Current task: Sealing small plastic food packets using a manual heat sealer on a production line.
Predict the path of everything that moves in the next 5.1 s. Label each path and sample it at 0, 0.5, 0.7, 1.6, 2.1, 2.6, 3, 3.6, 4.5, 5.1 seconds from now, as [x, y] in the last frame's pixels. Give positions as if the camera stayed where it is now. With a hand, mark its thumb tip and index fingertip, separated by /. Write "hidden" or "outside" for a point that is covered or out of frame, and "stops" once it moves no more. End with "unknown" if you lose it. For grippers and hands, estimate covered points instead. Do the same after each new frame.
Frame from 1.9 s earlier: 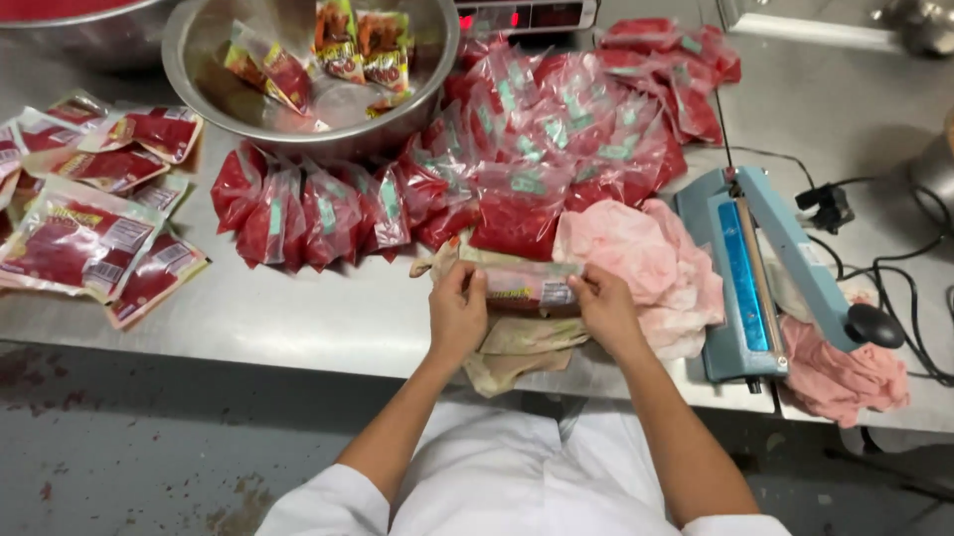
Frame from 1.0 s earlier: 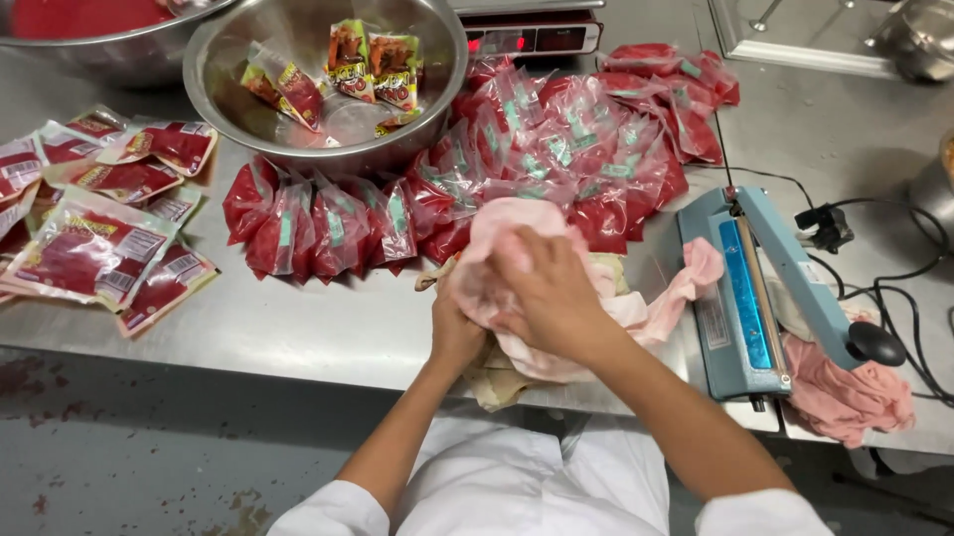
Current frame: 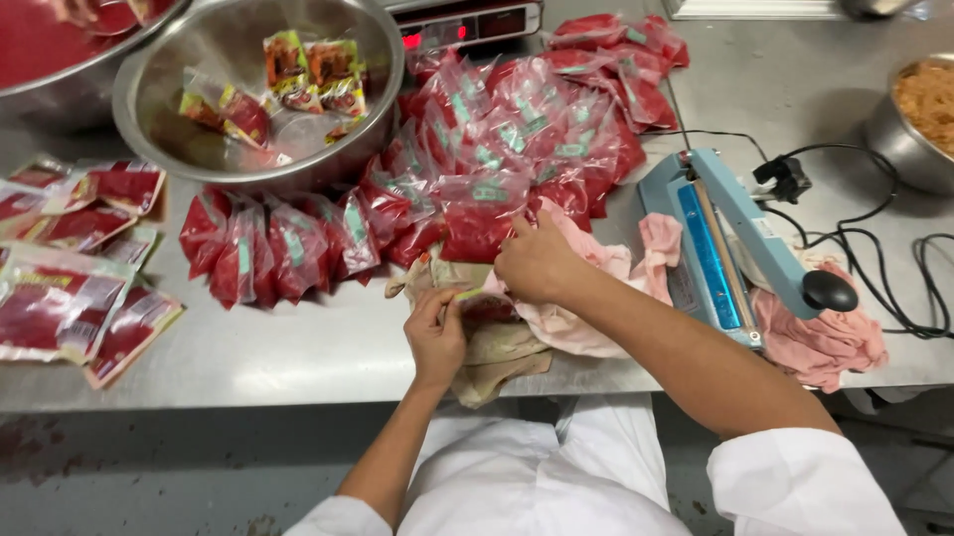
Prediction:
red sauce packet with printed label: [484, 307] [492, 298] [488, 300] [634, 329] [683, 259] [676, 250] stops
large pale pink cloth: [581, 290] [619, 275] [615, 270] [606, 227] stops
left hand: [455, 295]/[463, 298] [444, 286]/[450, 287] [443, 283]/[451, 287] [598, 325]/[607, 312] [672, 260]/[650, 244] [659, 260]/[642, 237] [659, 252]/[643, 232] [673, 242]/[663, 234] [666, 252]/[652, 241] [665, 233]/[657, 229]
right hand: [515, 274]/[514, 271] [588, 254]/[603, 188] [571, 285]/[593, 234] [684, 321]/[680, 329] [747, 257]/[765, 260] [830, 229]/[816, 219] [755, 304]/[762, 284] [758, 304]/[762, 289] [757, 298]/[758, 289] [756, 300]/[754, 298]

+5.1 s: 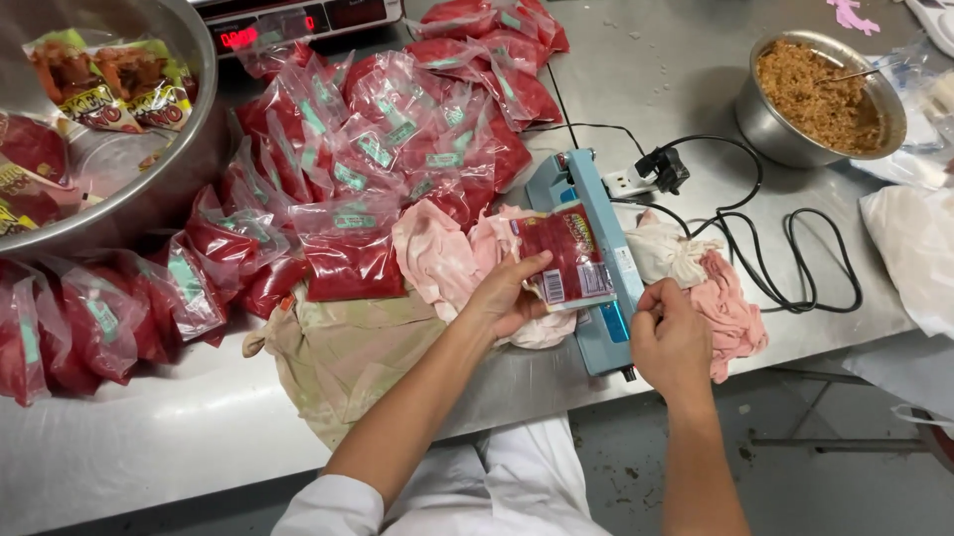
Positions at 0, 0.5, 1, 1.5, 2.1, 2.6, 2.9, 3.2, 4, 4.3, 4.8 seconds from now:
red sauce packet with printed label: [565, 259] [571, 257] [428, 323] [359, 365] [360, 363] [351, 374] [344, 368] [352, 357] [350, 351] [345, 356] [335, 361]
large pale pink cloth: [452, 261] [452, 261] [452, 261] [452, 261] [428, 363] [461, 358] [493, 348] [484, 358] [499, 359] [489, 376] [474, 367]
left hand: [552, 250]/[546, 244] [566, 250]/[552, 247] [403, 316]/[407, 307] [380, 361]/[371, 323] [315, 393]/[293, 391] [304, 407]/[292, 391] [287, 395]/[275, 375] [407, 393]/[388, 379] [385, 396]/[381, 393] [379, 383]/[375, 395] [387, 407]/[378, 404]
right hand: [645, 317]/[643, 314] [654, 285]/[654, 282] [477, 318]/[480, 329] [427, 349]/[430, 348] [415, 367]/[385, 334] [411, 362]/[392, 331] [451, 365]/[430, 346] [418, 375]/[427, 333] [440, 366]/[422, 347] [421, 399]/[401, 381] [410, 388]/[391, 373]

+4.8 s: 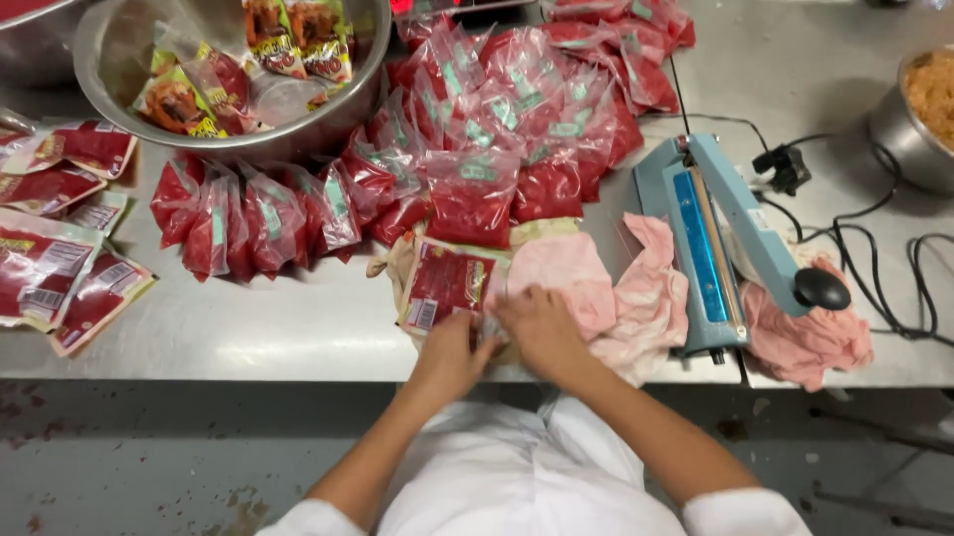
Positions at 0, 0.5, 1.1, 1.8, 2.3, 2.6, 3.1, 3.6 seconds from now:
red sauce packet with printed label: [450, 289] [453, 290] [456, 295] [459, 293] [459, 290] [481, 293] [610, 343] [673, 235]
large pale pink cloth: [596, 298] [598, 300] [601, 300] [603, 298] [620, 288] [605, 287] stops
left hand: [489, 337]/[478, 335] [482, 359]/[482, 363] [483, 361]/[483, 363] [483, 361]/[484, 364] [479, 338]/[480, 337] [506, 344]/[509, 349] [566, 336]/[579, 310] [652, 246]/[640, 219]
right hand: [509, 327]/[493, 311] [506, 348]/[489, 339] [510, 343]/[491, 336] [514, 346]/[495, 351] [545, 265]/[548, 235] [487, 298]/[492, 317] [644, 354]/[640, 353] [847, 240]/[861, 217]

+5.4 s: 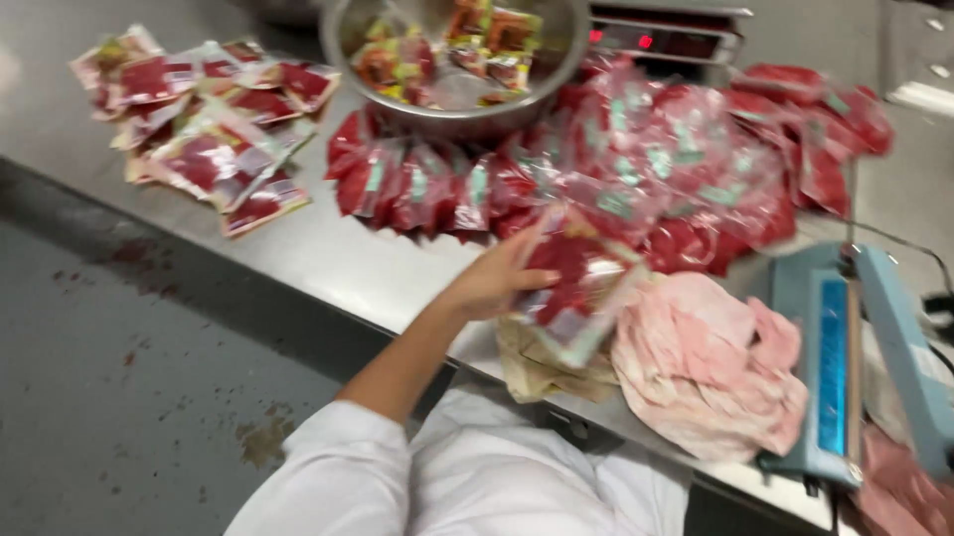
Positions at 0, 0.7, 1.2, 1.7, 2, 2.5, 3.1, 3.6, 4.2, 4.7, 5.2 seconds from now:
red sauce packet with printed label: [575, 283] [258, 137] stops
small white rag: [899, 402] [899, 402] [899, 402] outside [706, 496] [787, 297] [816, 448] [831, 311] [801, 382] [698, 371] outside
blue heat sealer with lever: [838, 365] [838, 365] [838, 365] [838, 365] [838, 365] [838, 384] [846, 359] [853, 376] [854, 383] [834, 385] [843, 395]
left hand: [572, 293]/[570, 233] [357, 203]/[344, 197] [544, 348]/[575, 311] [713, 474]/[748, 450] [730, 440]/[742, 457] [800, 316]/[790, 269] [799, 457]/[860, 472] [854, 350]/[851, 355] [780, 394]/[865, 375] [727, 332]/[725, 362] outside

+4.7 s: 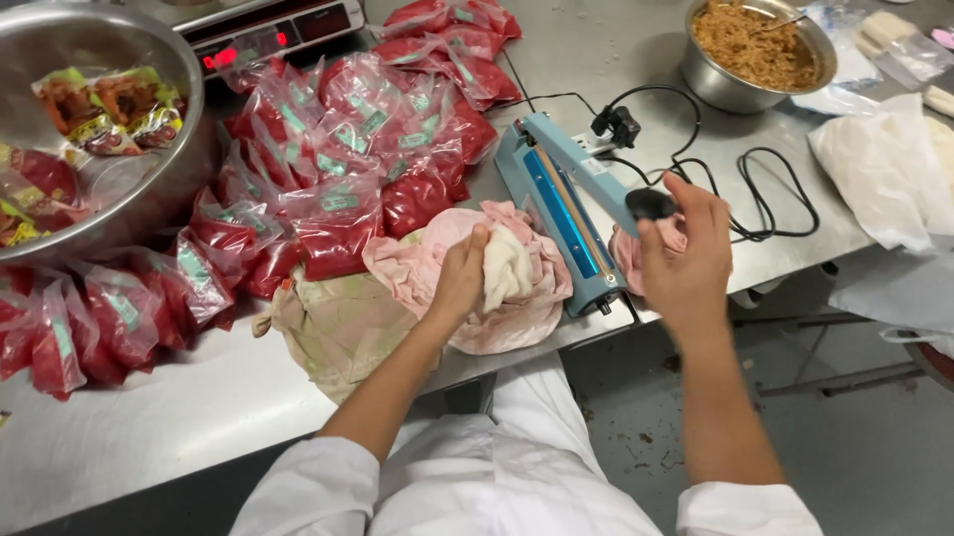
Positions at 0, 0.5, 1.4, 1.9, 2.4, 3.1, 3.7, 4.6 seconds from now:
red sauce packet with printed label: [15, 220] [15, 220] [50, 216] outside [349, 321] [385, 320] [387, 336] [378, 329]
large pale pink cloth: [465, 278] [465, 278] [465, 278] [465, 278] [465, 278] [465, 278] [465, 278] [475, 295]
small white rag: [505, 268] [643, 352] [626, 222] stops
left hand: [479, 230]/[497, 252] [623, 391]/[653, 349] [29, 183]/outside outside [316, 321]/[341, 310] [327, 325]/[330, 321] [303, 346]/[314, 349] [312, 330]/[324, 333]
right hand: [647, 223]/[665, 188] [664, 374]/[637, 341] [645, 218]/[635, 211] [639, 280]/[620, 273] [363, 309]/[350, 291] [420, 309]/[417, 309] [433, 317]/[435, 319] [449, 284]/[443, 255]

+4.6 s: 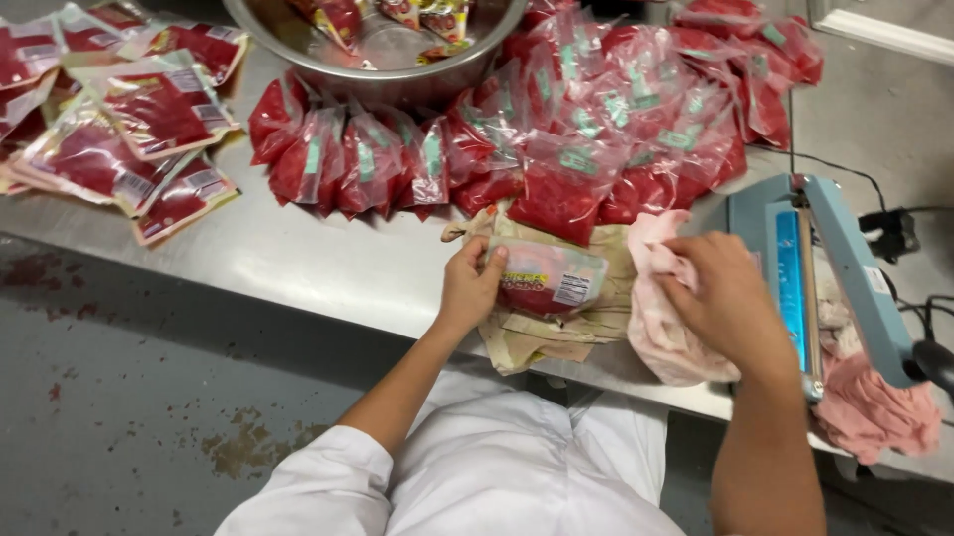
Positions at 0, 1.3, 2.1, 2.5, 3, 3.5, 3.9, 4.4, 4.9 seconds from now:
red sauce packet with printed label: [546, 278] [532, 291] [516, 260] [663, 310] [779, 304] [767, 292] [763, 279] [758, 266] [748, 264]
large pale pink cloth: [674, 301] [634, 330] [642, 314] [612, 276] stops
left hand: [503, 248]/[506, 256] [508, 263]/[504, 266] [482, 237]/[480, 237] [581, 299]/[617, 304] [777, 296]/[755, 281] [751, 289]/[733, 271] [751, 279]/[734, 263] [744, 264]/[732, 248] [741, 263]/[726, 250]
right hand: [660, 278]/[664, 248] [585, 286]/[589, 268] [543, 255]/[548, 256] [728, 315]/[723, 345] [842, 325]/[844, 353] [814, 276]/[832, 258] [814, 247]/[812, 245] outside [844, 351]/[856, 320]

